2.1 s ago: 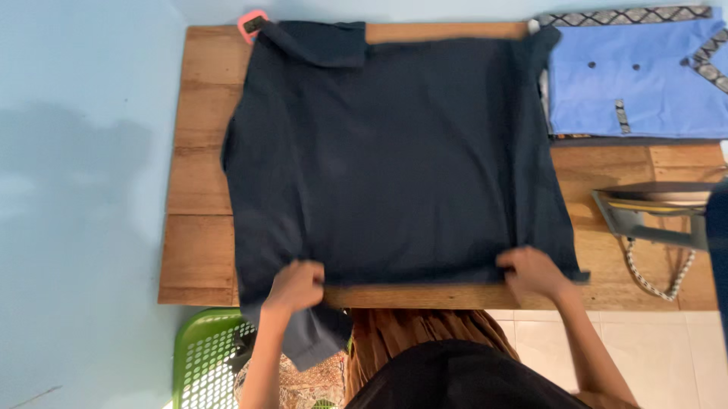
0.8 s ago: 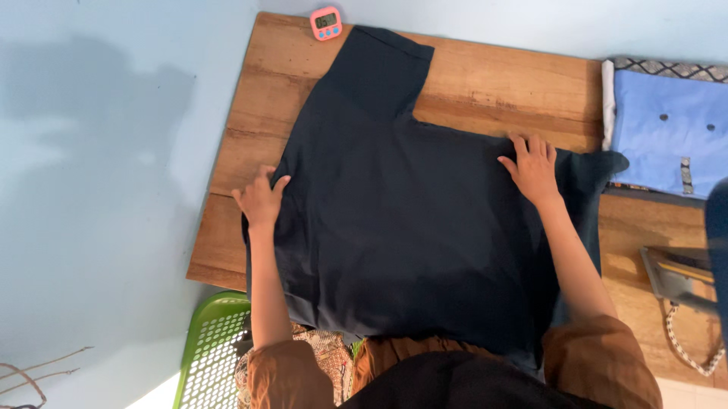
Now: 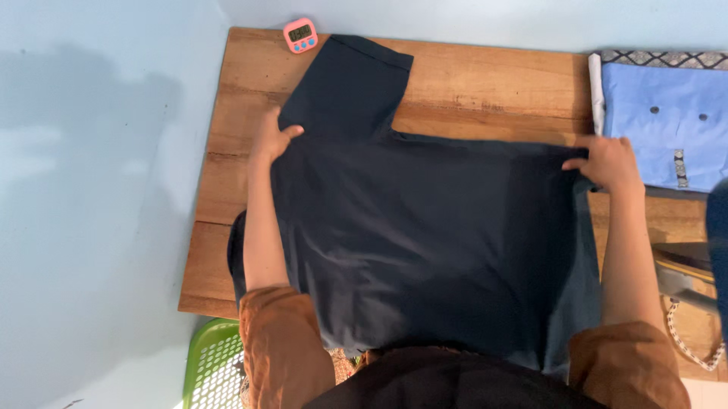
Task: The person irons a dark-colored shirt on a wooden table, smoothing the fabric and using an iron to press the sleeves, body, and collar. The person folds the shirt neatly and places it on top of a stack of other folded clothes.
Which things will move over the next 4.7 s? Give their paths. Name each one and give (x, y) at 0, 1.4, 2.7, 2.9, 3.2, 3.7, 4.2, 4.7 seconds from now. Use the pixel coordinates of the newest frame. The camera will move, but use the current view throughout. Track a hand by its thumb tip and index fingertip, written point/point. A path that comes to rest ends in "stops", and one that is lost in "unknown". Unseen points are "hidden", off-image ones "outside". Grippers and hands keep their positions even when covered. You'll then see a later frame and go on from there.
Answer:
dark navy shirt: (427, 239) (425, 265) (426, 262) (422, 262) (433, 256) (425, 255) (423, 263) (416, 272)
left hand: (303, 129)/(280, 106) (303, 192)/(316, 169) (392, 213)/(413, 193) (399, 229)/(409, 194) (456, 199)/(452, 166) (433, 209)/(444, 199) (290, 164)/(270, 156) (281, 239)/(284, 220)
right hand: (564, 165)/(576, 148) (607, 225)/(594, 207) (566, 234)/(543, 205) (560, 256)/(555, 204) (482, 202)/(498, 169) (535, 194)/(558, 177) (367, 152)/(383, 137) (356, 208)/(351, 185)

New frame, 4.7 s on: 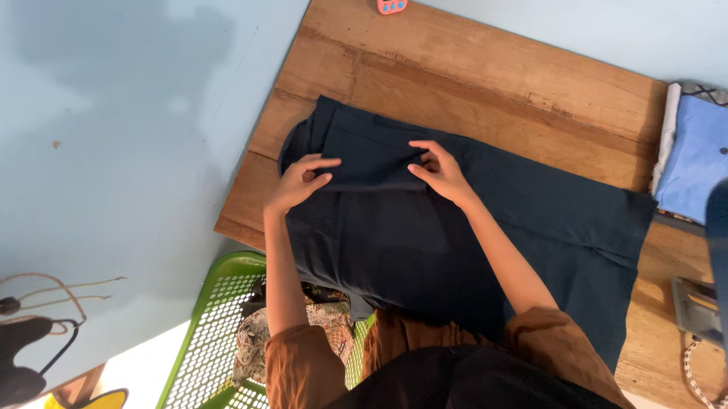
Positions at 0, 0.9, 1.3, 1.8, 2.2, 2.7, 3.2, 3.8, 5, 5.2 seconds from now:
dark navy shirt: (455, 244) (458, 236) (456, 225) (459, 224) (455, 226) (450, 233) (440, 220) stops
gray corded iron: (696, 309) (696, 309) (696, 309) (696, 309) (696, 309) (696, 309) (696, 309) (715, 302) (394, 127) (391, 124)
left hand: (328, 180)/(336, 163) (335, 98)/(324, 98) (326, 71)/(315, 64) (302, 137)/(277, 118) (297, 145)/(277, 129) (388, 138)/(384, 108) (410, 142)/(415, 112) (586, 241)/(608, 231) (323, 120)/(309, 101) (323, 119)/(308, 102)
right hand: (411, 168)/(412, 145) (480, 146)/(492, 141) (463, 125)/(483, 111) (409, 156)/(404, 151) (398, 188)/(388, 182) (467, 175)/(485, 143) (624, 261)/(639, 255) outside (376, 115)/(398, 96) (368, 110)/(391, 93)

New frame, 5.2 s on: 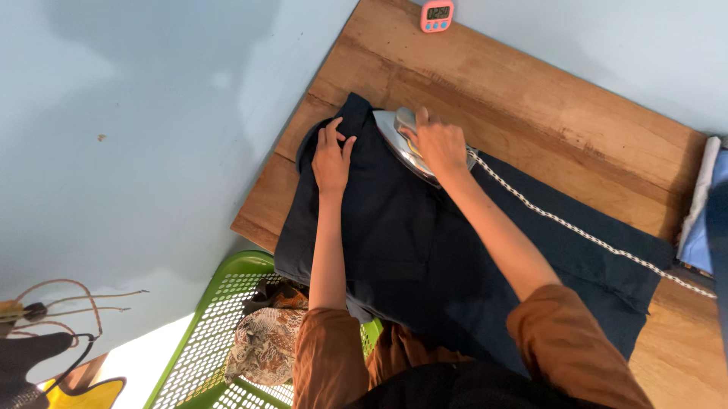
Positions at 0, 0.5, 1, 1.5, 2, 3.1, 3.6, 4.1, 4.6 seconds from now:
gray corded iron: (416, 144) (446, 159) (488, 185) (516, 201) (555, 227) (666, 260) (482, 206) (398, 206) (397, 190)
left hand: (353, 137)/(339, 118) (352, 136)/(339, 118) (356, 135)/(342, 117) (408, 158)/(414, 141) (458, 172)/(462, 143) (408, 163)/(414, 149) (348, 201)/(324, 172) (340, 197)/(320, 173) (343, 211)/(312, 182)
right hand: (400, 132)/(425, 118) (437, 149)/(462, 131) (490, 175)/(517, 158) (521, 193)/(548, 180) (563, 222)/(593, 211) (700, 260)/outside (501, 208)/(534, 192) (388, 207)/(404, 185) (384, 186)/(408, 170)

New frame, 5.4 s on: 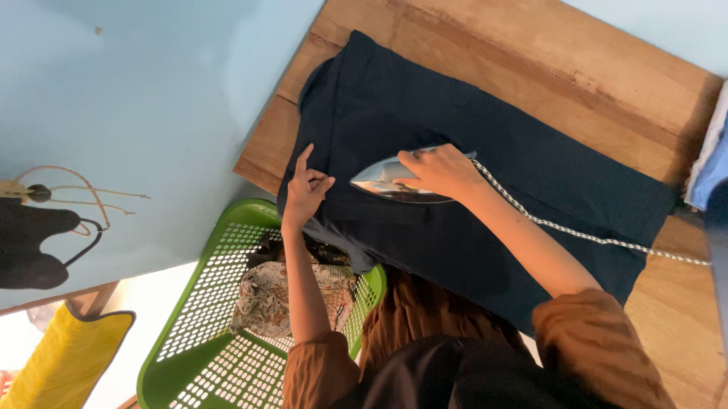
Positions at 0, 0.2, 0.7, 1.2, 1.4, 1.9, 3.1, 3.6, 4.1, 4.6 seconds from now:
dark navy shirt: (466, 195) (466, 195) (466, 195) (466, 195) (466, 195) (466, 195) (473, 224) (470, 224) (465, 225) (476, 192)
gray corded iron: (407, 177) (445, 173) (710, 281) outside outside (721, 322) stops
left hand: (332, 179)/(310, 145) (332, 178)/(311, 148) (490, 203)/(507, 177) (595, 279)/(624, 268) (603, 289)/(632, 278) (408, 185)/(433, 168) (373, 115)/(363, 104) (396, 99)/(384, 50) (376, 96)/(378, 71) (399, 31)/(399, 7)
right hand: (399, 180)/(413, 157) (448, 173)/(470, 157) (715, 303)/outside outside outside (514, 244)/(525, 218) (448, 148)/(465, 127) (597, 194)/(617, 188) (617, 221)/(634, 197) (654, 158)/(680, 152)

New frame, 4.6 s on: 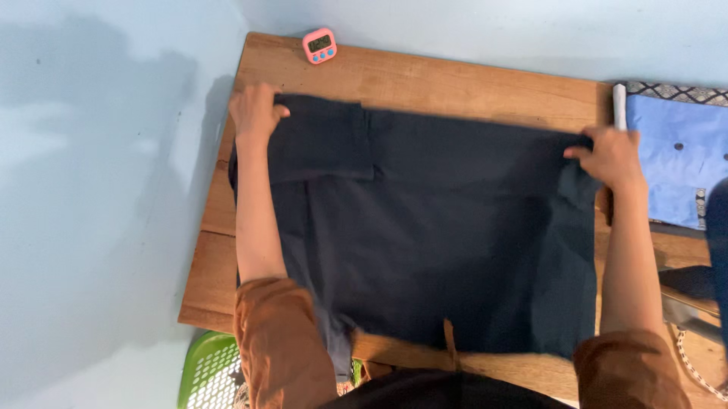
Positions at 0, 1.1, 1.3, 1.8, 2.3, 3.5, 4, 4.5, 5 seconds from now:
dark navy shirt: (421, 227) (404, 188) (405, 191) (416, 166) (413, 156) (424, 218) (429, 220) (432, 213) (427, 212)
left hand: (286, 112)/(278, 91) (254, 235)/(219, 229) (272, 275)/(222, 244) (257, 178)/(228, 151) (303, 183)/(272, 155) (289, 262)/(264, 242) (264, 212)/(243, 183) (271, 254)/(248, 238) (322, 253)/(317, 233)
right hand: (565, 153)/(585, 141) (506, 266)/(530, 237) (504, 332)/(509, 299) (578, 234)/(583, 226) (549, 225)/(580, 218) (460, 289)/(449, 268) (375, 209)/(370, 202) (371, 215)/(381, 202) (524, 274)/(543, 261)

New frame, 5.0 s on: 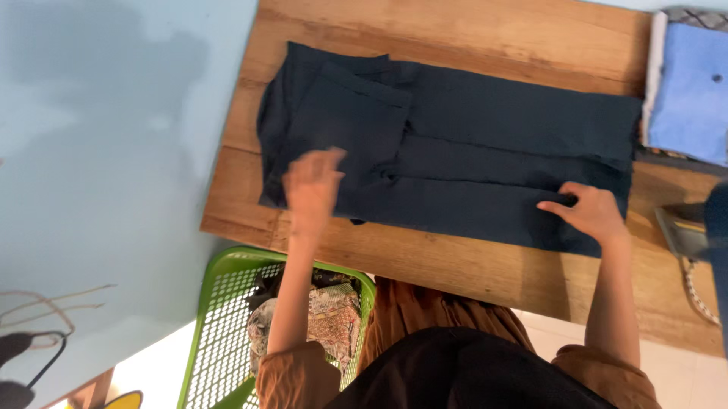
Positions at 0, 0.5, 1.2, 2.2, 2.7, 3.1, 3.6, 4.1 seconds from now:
dark navy shirt: (444, 151) (432, 148) (435, 144) (435, 144) (435, 144) (429, 132) (425, 128) (435, 138)
gray corded iron: (685, 231) (685, 231) (685, 231) (584, 193) (432, 192) (432, 187) (453, 190) (498, 205)
left hand: (340, 174)/(336, 152) (399, 173)/(389, 164) (455, 213)/(460, 180) (360, 164)/(357, 146) (309, 137)/(282, 116) (276, 100)/(271, 101) (288, 109)/(279, 96) (374, 167)/(369, 146)
right hand: (540, 206)/(561, 195) (589, 204)/(610, 199) (571, 213)/(599, 190) (604, 205)/(650, 201) (413, 195)/(431, 169) (412, 191)/(429, 164) (435, 185)/(458, 165) (483, 210)/(501, 185)

